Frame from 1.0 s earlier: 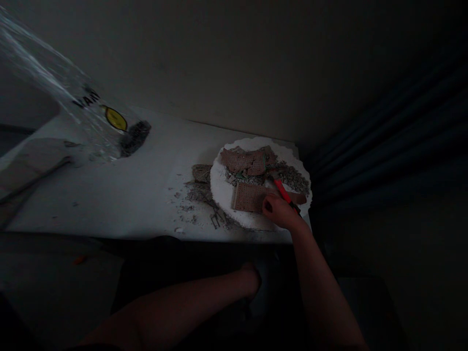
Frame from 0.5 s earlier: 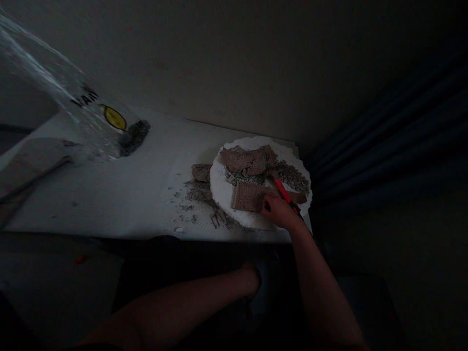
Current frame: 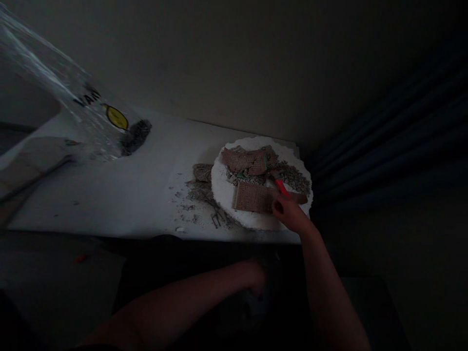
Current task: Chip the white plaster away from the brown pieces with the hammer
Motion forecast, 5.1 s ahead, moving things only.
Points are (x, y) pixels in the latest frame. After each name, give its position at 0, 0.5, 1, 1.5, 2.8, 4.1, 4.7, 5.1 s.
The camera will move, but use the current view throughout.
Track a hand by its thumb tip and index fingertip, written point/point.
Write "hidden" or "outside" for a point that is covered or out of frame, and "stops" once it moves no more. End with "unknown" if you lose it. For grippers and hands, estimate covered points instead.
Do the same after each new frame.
small brown fragment: hidden hidden hidden hidden hidden hidden (267, 206) (222, 232)
left hand: (265, 297)/(266, 289) (264, 214)/(265, 204) (268, 216)/(267, 208) (267, 217)/(267, 208) (265, 216)/(267, 198) (265, 215)/(266, 202) (267, 210)/(267, 210) (225, 242)/(218, 243)

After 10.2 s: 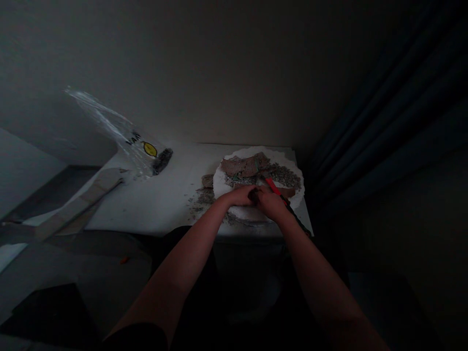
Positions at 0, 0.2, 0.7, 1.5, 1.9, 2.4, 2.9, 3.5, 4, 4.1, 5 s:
small brown fragment: hidden (254, 195) (253, 194) (199, 210) hidden hidden hidden hidden hidden hidden hidden
left hand: (256, 206)/(260, 195) (255, 206)/(259, 196) (256, 206)/(259, 199) (204, 211)/(200, 212) (228, 189)/(228, 189) (254, 204)/(253, 204) (253, 205)/(253, 206) (255, 204)/(251, 205) (253, 204)/(253, 205) (252, 204)/(253, 205) (256, 203)/(254, 201)
right hand: (258, 199)/(256, 194) (258, 200)/(257, 194) (259, 195)/(258, 192) (261, 189)/(264, 186) (265, 198)/(263, 193) (263, 205)/(259, 203) (261, 204)/(259, 202) (261, 206)/(258, 202) (261, 209)/(257, 202) (262, 210)/(257, 202) (266, 211)/(255, 204)

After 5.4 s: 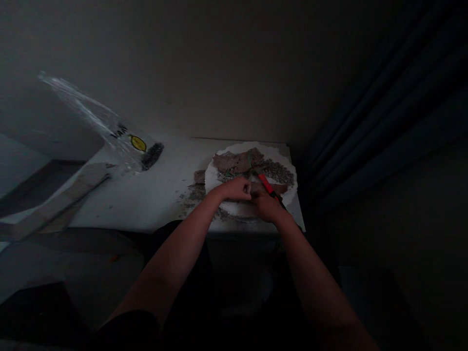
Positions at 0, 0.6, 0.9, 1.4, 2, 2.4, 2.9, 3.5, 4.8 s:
small brown fragment: (250, 197) (208, 199) hidden hidden hidden hidden hidden hidden hidden
left hand: (248, 196)/(247, 195) (208, 201)/(206, 200) (229, 190)/(228, 190) (252, 201)/(251, 201) (254, 202)/(251, 202) (255, 203)/(251, 202) (256, 202)/(252, 201) (252, 201)/(252, 200) (209, 193)/(207, 191)
right hand: (257, 207)/(248, 202) (256, 197)/(251, 193) (265, 190)/(261, 184) (261, 207)/(254, 200) stops

